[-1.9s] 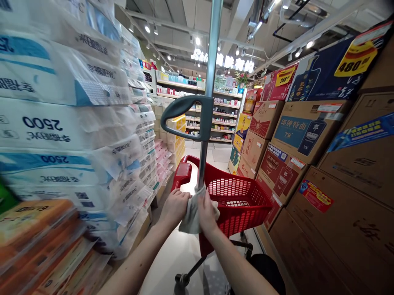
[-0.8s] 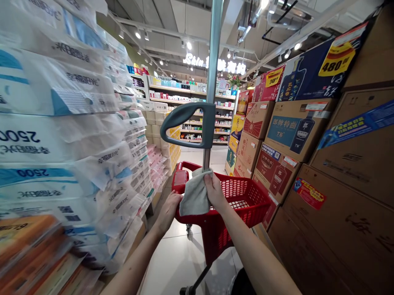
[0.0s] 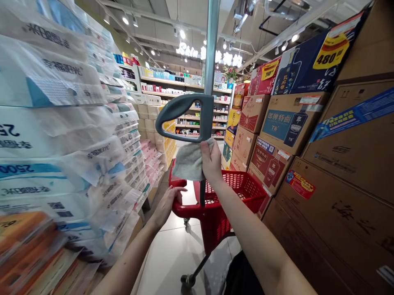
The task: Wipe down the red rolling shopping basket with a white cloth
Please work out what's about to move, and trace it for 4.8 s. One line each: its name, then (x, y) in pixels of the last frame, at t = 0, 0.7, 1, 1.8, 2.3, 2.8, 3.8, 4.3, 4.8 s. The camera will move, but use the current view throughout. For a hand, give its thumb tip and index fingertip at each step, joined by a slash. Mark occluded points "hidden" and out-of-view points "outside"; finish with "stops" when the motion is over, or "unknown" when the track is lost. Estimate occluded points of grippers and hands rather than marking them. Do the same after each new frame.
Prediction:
red rolling shopping basket: (219, 193) (220, 191) (219, 190) (211, 186) (202, 182) (198, 180) stops
white cloth: (191, 161) (200, 202) (201, 202) (219, 202) (214, 208) (215, 203) (211, 198) (212, 199) (213, 209)
left hand: (174, 191)/(186, 197) (179, 191)/(185, 184) (184, 194)/(189, 188) (199, 196)/(201, 195) (200, 199)/(198, 205) (202, 200)/(199, 205) (204, 195)/(205, 191) (196, 188)/(198, 183) (191, 189)/(194, 190)
right hand: (205, 150)/(202, 150) (198, 200)/(202, 194) (207, 194)/(202, 196) (210, 211)/(217, 199) (212, 211)/(214, 203) (214, 198)/(214, 188) (213, 200)/(208, 192) (209, 193)/(202, 196) (198, 193)/(200, 200)

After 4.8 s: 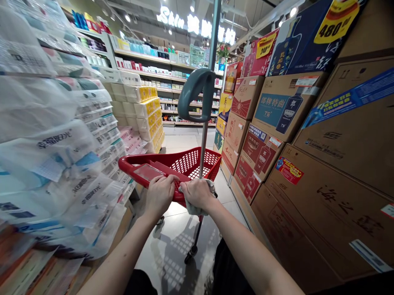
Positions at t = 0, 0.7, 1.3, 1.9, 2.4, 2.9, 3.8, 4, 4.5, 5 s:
red rolling shopping basket: (180, 170) (183, 169) (186, 170) (185, 172) (184, 171) (182, 172) (187, 172) (188, 172) (189, 173) (191, 172)
white cloth: (200, 201) (196, 194) (196, 198) (197, 202) (198, 199) (187, 167) (191, 196) (199, 191) (201, 191) (213, 182)
left hand: (174, 182)/(179, 182) (180, 185)/(179, 192) (182, 183)/(183, 185) (185, 190)/(183, 195) (188, 193)/(179, 202) (180, 194)/(173, 202) (171, 178)/(171, 175) (171, 178)/(171, 177) (170, 179)/(171, 178) (172, 176)/(173, 177)
right hand: (183, 185)/(186, 193) (192, 189)/(187, 189) (191, 207)/(197, 191) (197, 203)/(202, 191) (203, 194)/(202, 186) (193, 150)/(195, 138) (191, 189)/(188, 188) (200, 183)/(194, 185) (200, 182)/(194, 187) (211, 174)/(208, 179)

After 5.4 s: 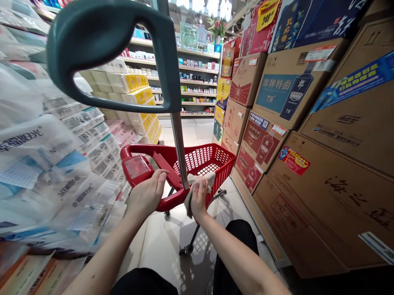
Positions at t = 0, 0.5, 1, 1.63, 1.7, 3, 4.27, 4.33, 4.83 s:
white cloth: (199, 188) (207, 185) (214, 184) (212, 194) (208, 195) (199, 186) (195, 180) (196, 182) (196, 184)
left hand: (164, 176)/(166, 175) (170, 177)/(173, 176) (179, 179)/(177, 183) (186, 177)/(186, 179) (185, 176)/(186, 179) (183, 176)/(183, 174) (177, 172)/(180, 169) (175, 170)/(177, 168) (159, 163)/(163, 166)

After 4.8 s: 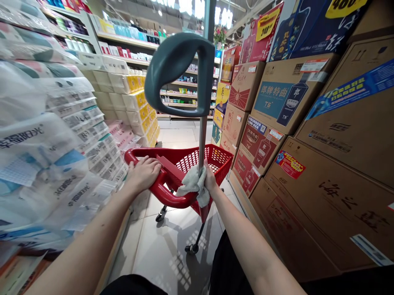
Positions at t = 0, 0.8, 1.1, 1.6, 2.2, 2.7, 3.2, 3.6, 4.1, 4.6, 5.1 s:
red rolling shopping basket: (188, 170) (181, 170) (181, 171) (182, 171) (184, 172) (180, 175) (184, 175) (186, 175) (188, 175) stops
white cloth: (195, 184) (208, 182) (209, 191) (219, 189) (209, 201) (211, 192) (209, 205) (210, 190) (204, 193) (197, 185) (201, 192)
left hand: (159, 164)/(163, 166) (163, 170)/(164, 174) (166, 170)/(167, 174) (176, 169)/(175, 173) (172, 168)/(171, 173) (171, 170)/(170, 177) (177, 171)/(175, 176) (179, 172)/(176, 176) (167, 176)/(161, 187) (169, 178)/(164, 186) (167, 178)/(161, 188)
right hand: (206, 159)/(201, 172) (216, 182)/(210, 182) (197, 202)/(196, 189) (189, 187)/(195, 186) (198, 175)/(201, 188) (195, 197)/(190, 185) (200, 176)/(204, 185) (186, 171)/(189, 176) (189, 169)/(192, 177) (177, 179)/(183, 171) (188, 171)/(192, 178)

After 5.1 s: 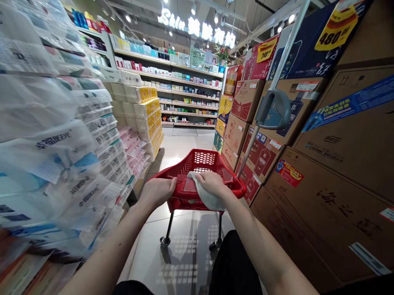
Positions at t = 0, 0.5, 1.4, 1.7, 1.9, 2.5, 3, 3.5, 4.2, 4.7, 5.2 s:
white cloth: (207, 194) (201, 190) (202, 188) (202, 188) (207, 190) (202, 192) (219, 193) (222, 190) (225, 186) (223, 193) (222, 196)
right hand: (197, 175)/(199, 181) (188, 172)/(192, 178) (196, 173)/(199, 177) (197, 177)/(200, 178) (200, 173)/(202, 176) (189, 176)/(191, 181) (215, 175)/(216, 182) (203, 185)/(209, 175) (219, 185)/(221, 175) (220, 174)/(222, 179) (216, 170)/(217, 179)

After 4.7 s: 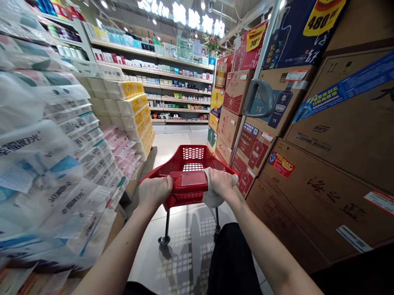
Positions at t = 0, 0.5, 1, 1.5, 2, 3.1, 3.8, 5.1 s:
white cloth: (215, 190) (214, 193) (220, 182) (207, 184) (207, 186) (196, 178) (207, 179) (217, 180)
left hand: (169, 177)/(164, 186) (169, 178)/(163, 187) (169, 177)/(164, 186) (169, 177)/(163, 185) (174, 177)/(169, 185) (173, 179)/(168, 186) (173, 177)/(168, 185) (178, 177)/(171, 186)
right hand: (211, 170)/(214, 176) (207, 167)/(209, 176) (199, 171)/(201, 173) (198, 160)/(196, 162) (194, 167)/(196, 174) (191, 167)/(193, 169) (198, 165)/(200, 171) (216, 169)/(215, 168)

